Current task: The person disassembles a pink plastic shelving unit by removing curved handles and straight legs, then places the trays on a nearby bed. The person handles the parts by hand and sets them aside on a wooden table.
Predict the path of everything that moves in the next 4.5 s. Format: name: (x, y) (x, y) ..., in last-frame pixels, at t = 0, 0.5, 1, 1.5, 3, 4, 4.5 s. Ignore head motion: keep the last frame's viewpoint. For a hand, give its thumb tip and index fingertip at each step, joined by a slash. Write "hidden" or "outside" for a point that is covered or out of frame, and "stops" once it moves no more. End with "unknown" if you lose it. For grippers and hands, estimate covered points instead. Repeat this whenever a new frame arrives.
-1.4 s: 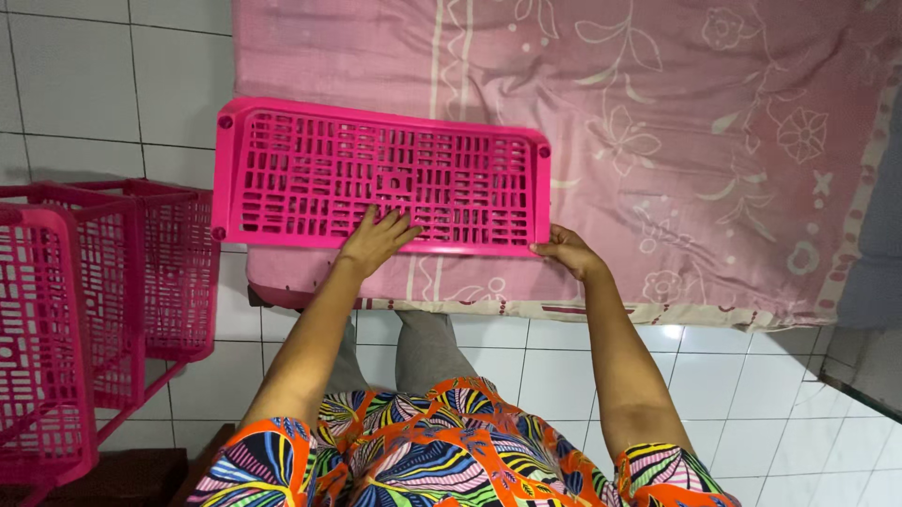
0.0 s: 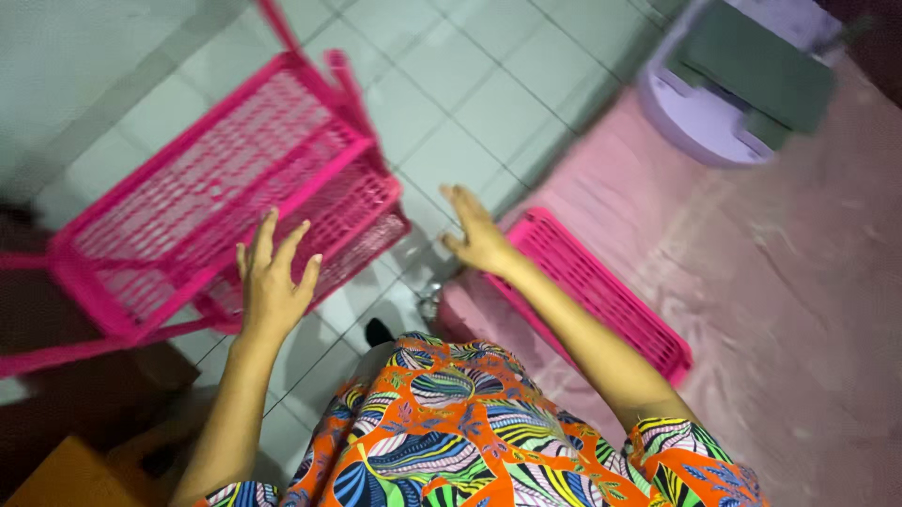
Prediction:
straight pink plastic leg: (347, 90) (347, 90) (347, 90) (355, 97) (354, 110) (264, 77) (189, 15)
left hand: (319, 261)/(305, 224) (321, 246)/(305, 207) (366, 197)/(346, 149) (389, 175)/(367, 146) (396, 188)/(367, 138) (350, 156)/(337, 134) (294, 107)/(264, 77)
right hand: (445, 238)/(447, 187) (367, 146)/(423, 77) (370, 130)/(373, 100) (375, 151)/(369, 131) (377, 150)/(374, 140) (350, 163)/(334, 132) (277, 76)/(286, 56)

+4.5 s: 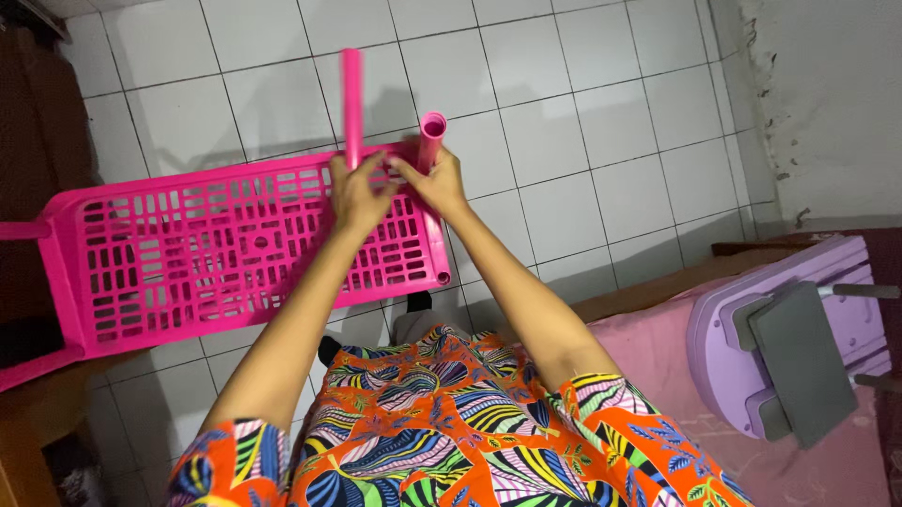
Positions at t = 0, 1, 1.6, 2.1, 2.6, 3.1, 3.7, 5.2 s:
straight pink plastic leg: (351, 113) (398, 119) (401, 119) (400, 111) (396, 118) (392, 113) stops
left hand: (388, 183)/(377, 144) (407, 200)/(399, 177) (410, 198)/(399, 180) (414, 197)/(400, 179) (413, 199)/(396, 173) (418, 199)/(407, 183) (420, 199)/(406, 190) (420, 197)/(412, 169)
right hand: (392, 161)/(409, 142) (390, 149)/(392, 155) (392, 152)/(393, 156) (389, 162)/(394, 163) (385, 163)/(405, 173) (394, 162)/(403, 179) (395, 163)/(413, 178) (409, 178)/(418, 167)

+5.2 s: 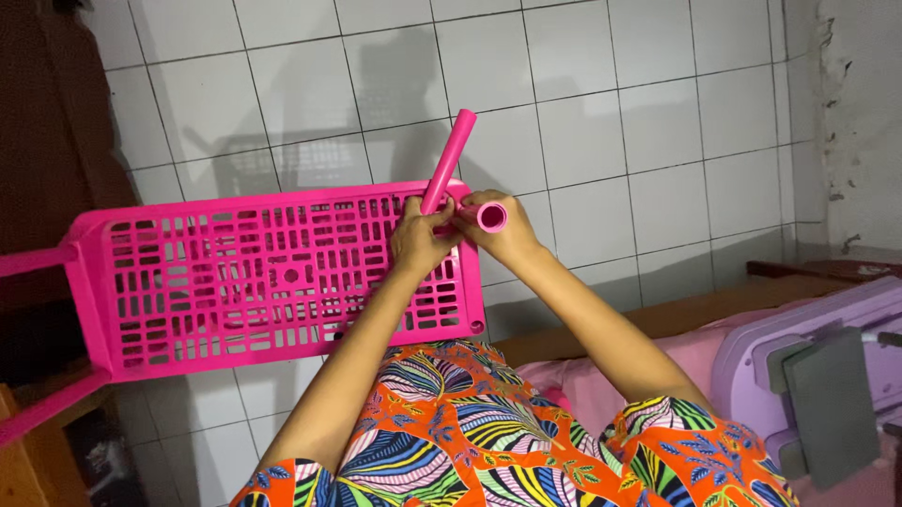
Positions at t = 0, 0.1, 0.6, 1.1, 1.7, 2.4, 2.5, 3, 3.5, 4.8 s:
straight pink plastic leg: (448, 161) (448, 161) (451, 166) (461, 149) (438, 161) (288, 241) (223, 257) outside (56, 403) (178, 293)
straight pink plastic leg: (485, 217) (483, 216) (488, 220) (475, 221) (475, 232) (304, 325) (222, 353) outside (43, 395) (158, 298)
straight pink plastic leg: (47, 407) (47, 407) (47, 407) (47, 407) (47, 407) (47, 407) (47, 407) (47, 407) (138, 362) (114, 370)
left hand: (461, 233)/(456, 204) (461, 236)/(456, 206) (464, 241)/(450, 222) (461, 239)/(432, 209) (455, 236)/(450, 213) (320, 342)/(304, 316) (271, 375)/(260, 356) outside (124, 407)/(107, 395) (205, 337)/(201, 332)
right hand: (456, 221)/(467, 210) (456, 220)/(470, 214) (453, 221)/(473, 217) (442, 162)/(451, 188) (446, 204)/(465, 231) (251, 382)/(261, 344) (199, 426)/(191, 378) (118, 385)/(103, 341) (150, 374)/(154, 352) (111, 365)/(135, 363)

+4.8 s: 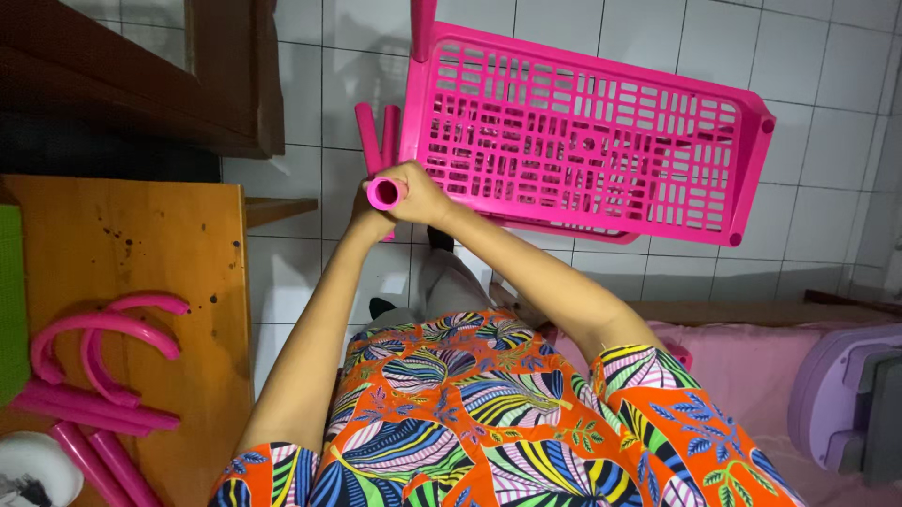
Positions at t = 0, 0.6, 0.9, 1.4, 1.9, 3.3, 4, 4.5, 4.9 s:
straight pink plastic leg: (390, 148) (395, 147) (344, 164) (283, 181) (280, 138) (323, 116) (140, 356) outside outside
straight pink plastic leg: (371, 148) (375, 152) (352, 174) (262, 202) (298, 139) (306, 134) (108, 409) outside outside
straight pink plastic leg: (388, 193) (416, 171) (376, 148) (229, 220) (308, 137) (298, 123) (96, 417) outside outside
straight pink plastic leg: (423, 25) (423, 25) (423, 25) (423, 25) (390, 95) (384, 71) (112, 409) outside outside
left hand: (404, 200)/(397, 196) (409, 200)/(404, 194) (389, 219)/(376, 189) (289, 222)/(300, 218) (362, 172)/(346, 161) (361, 157)/(356, 150) (213, 357)/(216, 346) outside (158, 502)/(121, 499)
right hand: (367, 191)/(383, 197) (379, 174)/(387, 184) (378, 203)/(390, 170) (311, 263)/(297, 240) (360, 121)/(377, 101) (348, 108)/(368, 130) (252, 386)/(208, 349) (198, 489)/(139, 474) (177, 458)/(129, 448)

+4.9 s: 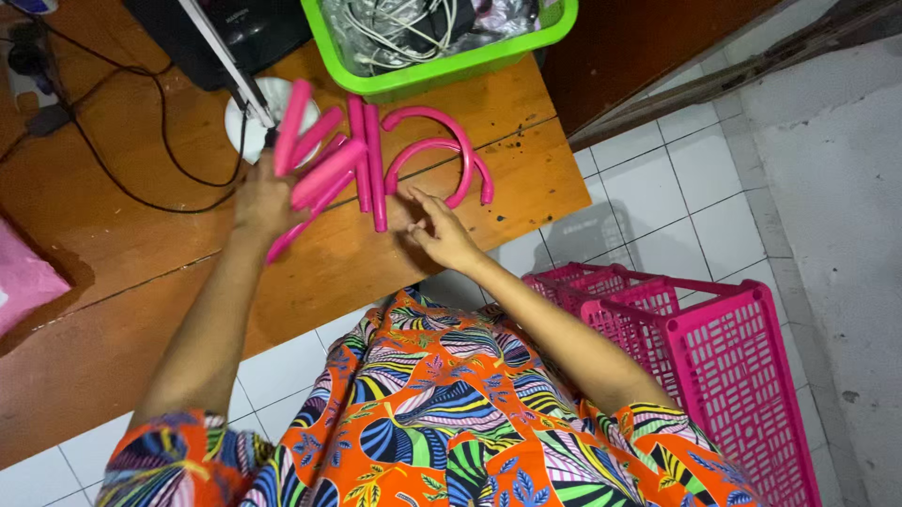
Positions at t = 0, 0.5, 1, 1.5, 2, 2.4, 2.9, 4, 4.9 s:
straight pink plastic leg: (327, 175) (322, 169) (336, 158) (336, 158) (336, 158) (336, 158) (336, 158) hidden hidden
straight pink plastic leg: (321, 169) (315, 164) (325, 149) (325, 149) (325, 149) (325, 149) (325, 149) hidden hidden
left hand: (305, 222)/(291, 186) (304, 218)/(312, 161) (323, 211)/(303, 159) (319, 216)/(315, 162) (354, 212)/(332, 152) (515, 238)/(527, 212) (586, 266)/(608, 239) (567, 251)/(582, 234) (589, 250)/(595, 239)
right hand: (411, 232)/(411, 189) (415, 227)/(410, 191) (419, 225)/(414, 189) (419, 226)/(414, 190) (444, 226)/(439, 189) (635, 241)/(663, 221) (607, 262)/(622, 237) (581, 260)/(596, 231) (585, 264)/(600, 221)

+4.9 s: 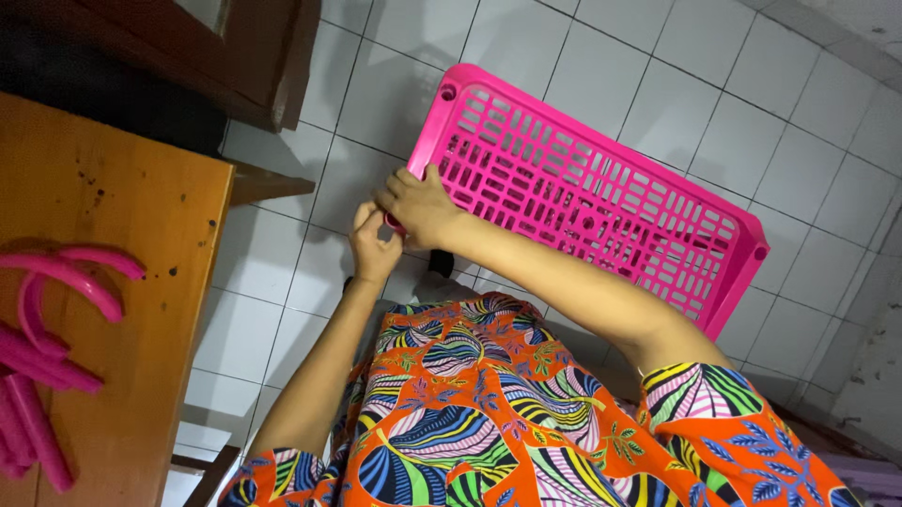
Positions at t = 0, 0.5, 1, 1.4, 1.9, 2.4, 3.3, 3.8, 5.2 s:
left hand: (400, 223)/(392, 210) (381, 224)/(391, 197) (429, 134)/(436, 103) (437, 121)/(441, 92) (434, 133)/(439, 106) (437, 136)/(446, 108) (555, 228)/(572, 196) (638, 268)/(666, 233) (705, 250)/(774, 240)
right hand: (409, 240)/(376, 192) (421, 120)/(427, 73) (432, 94)/(444, 63) (431, 94)/(433, 78) (425, 105)/(426, 102) (434, 109)/(434, 76) (676, 279)/(707, 258) (737, 294)/(774, 294) (780, 275)/(804, 267)

